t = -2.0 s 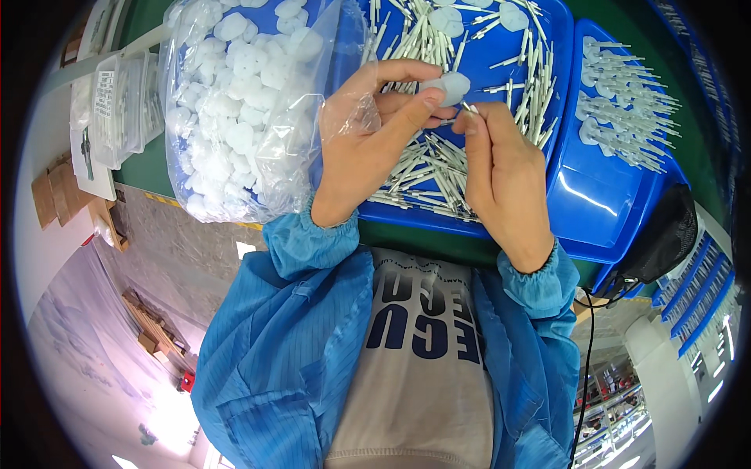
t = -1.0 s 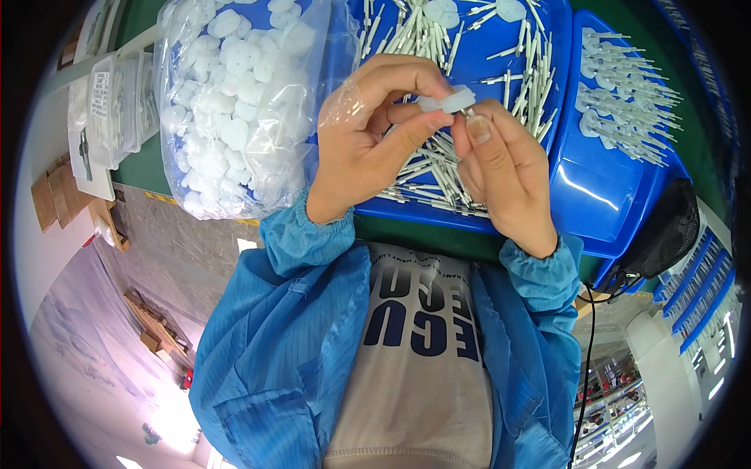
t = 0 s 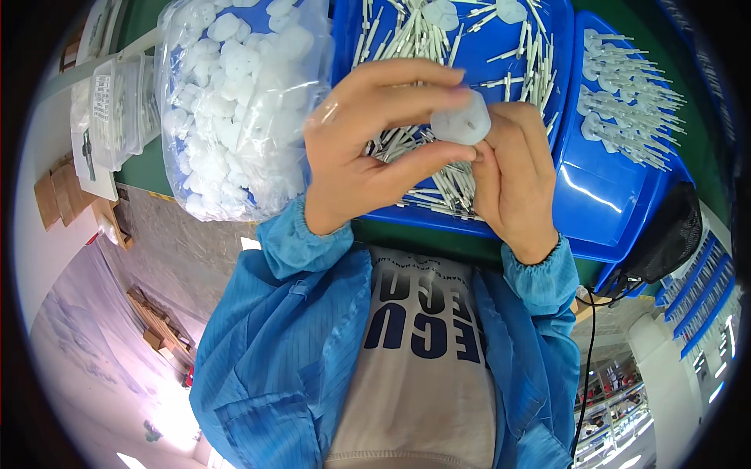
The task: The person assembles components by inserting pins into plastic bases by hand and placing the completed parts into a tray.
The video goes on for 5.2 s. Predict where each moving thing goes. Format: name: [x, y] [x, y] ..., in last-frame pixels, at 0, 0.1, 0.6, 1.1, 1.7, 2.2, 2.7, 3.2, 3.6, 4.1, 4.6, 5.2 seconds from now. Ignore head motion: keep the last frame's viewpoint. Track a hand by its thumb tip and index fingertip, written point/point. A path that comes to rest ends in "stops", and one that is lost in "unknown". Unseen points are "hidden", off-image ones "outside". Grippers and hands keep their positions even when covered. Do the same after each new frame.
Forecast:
white plastic base: [461, 118] [456, 113] [472, 135] [429, 67] [449, 74] [445, 100] [459, 111] [460, 125] [469, 137] [441, 116] [438, 79] [451, 88]
white metal-tipped pin: hidden hidden hidden [425, 118] [458, 132] [461, 146] [431, 168] [427, 171] [424, 173] [421, 177] [428, 128] [448, 137]
white metal-tipped pin: hidden hidden hidden [485, 127] [485, 129] [470, 110] [477, 128] [466, 145] [457, 160] [443, 182] [430, 123] [453, 137]
left hand: [465, 146]/[455, 103] [454, 145]/[444, 105] [452, 163]/[455, 142] [405, 75]/[413, 47] [419, 87]/[427, 61] [442, 120]/[439, 82] [448, 127]/[445, 97] [462, 156]/[466, 116] [460, 165]/[467, 153] [441, 128]/[440, 90] [410, 84]/[419, 59] [423, 99]/[429, 71]
right hand: [458, 138]/[464, 114] [474, 139]/[473, 115] [497, 105]/[496, 94] [462, 146]/[478, 119] [465, 119]/[477, 116] [466, 123]/[470, 117] [466, 139]/[465, 121] [471, 147]/[471, 124] [467, 178]/[465, 155] [516, 133]/[504, 111] [458, 135]/[467, 108] [467, 125]/[462, 128]

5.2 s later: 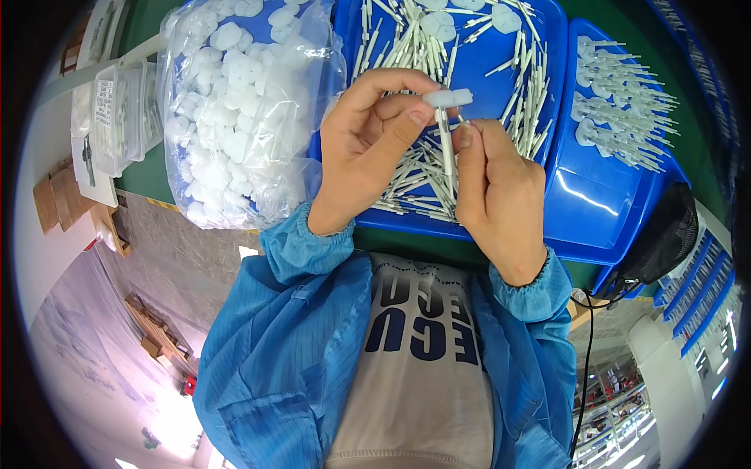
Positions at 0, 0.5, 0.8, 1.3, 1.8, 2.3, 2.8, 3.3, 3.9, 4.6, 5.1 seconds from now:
white plastic base: [448, 98] [446, 116] [444, 123] [445, 129] [458, 139] [484, 177] [643, 173] [639, 156] hidden hidden hidden
white metal-tipped pin: [446, 147] [451, 168] [430, 174] [436, 185] [462, 209] [484, 231] [646, 190] hidden hidden hidden hidden
white metal-tipped pin: [451, 147] [459, 170] [454, 175] [443, 185] [474, 210] [499, 231] [651, 191] hidden hidden hidden hidden
white metal-tipped pin: [462, 122] [463, 127] [462, 137] [458, 150] [476, 191] [492, 232] [648, 192] hidden hidden hidden hidden
white plastic base: [483, 154] [483, 154] [483, 154] [483, 154] [483, 154] [483, 154] [483, 154] [483, 154] [446, 122] [440, 99] [441, 105]
left hand: [422, 110]/[428, 83] [443, 135]/[440, 106] [439, 144]/[435, 111] [440, 164]/[431, 122] [452, 167]/[459, 151] [478, 195]/[465, 115] [454, 134]/[462, 117] [479, 162]/[485, 129] [460, 139]/[461, 99] [429, 111]/[425, 77] [434, 119]/[424, 89]
right hand: [465, 134]/[460, 137] [462, 140]/[466, 140] [454, 156]/[455, 162] [441, 155]/[451, 146] [461, 167]/[461, 146] [482, 189]/[500, 156] [642, 182]/[650, 170] [636, 171]/[644, 160] [544, 73]/[544, 63] [451, 155]/[458, 132] [457, 148]/[463, 144]

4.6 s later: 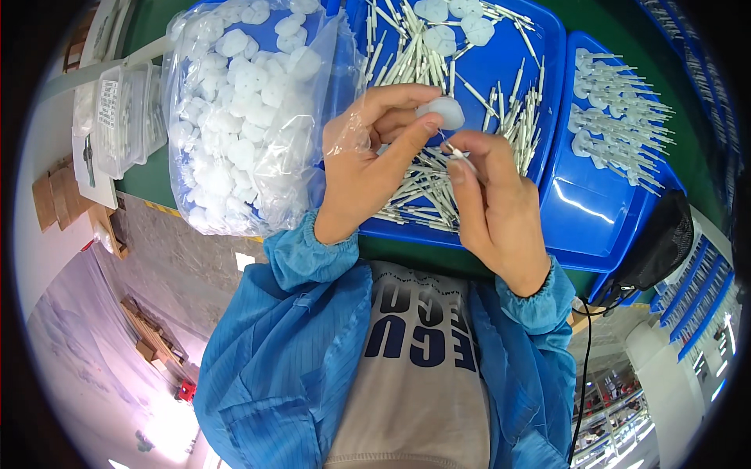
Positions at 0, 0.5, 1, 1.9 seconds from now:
white plastic base: [441, 114] [442, 119] [447, 139] [460, 146]
left hand: [430, 125]/[428, 91] [435, 133]/[426, 103] [439, 156]/[435, 124] [458, 173]/[462, 157]
right hand: [451, 168]/[458, 146] [457, 162]/[463, 158] [457, 178]/[447, 183] [460, 170]/[457, 158]

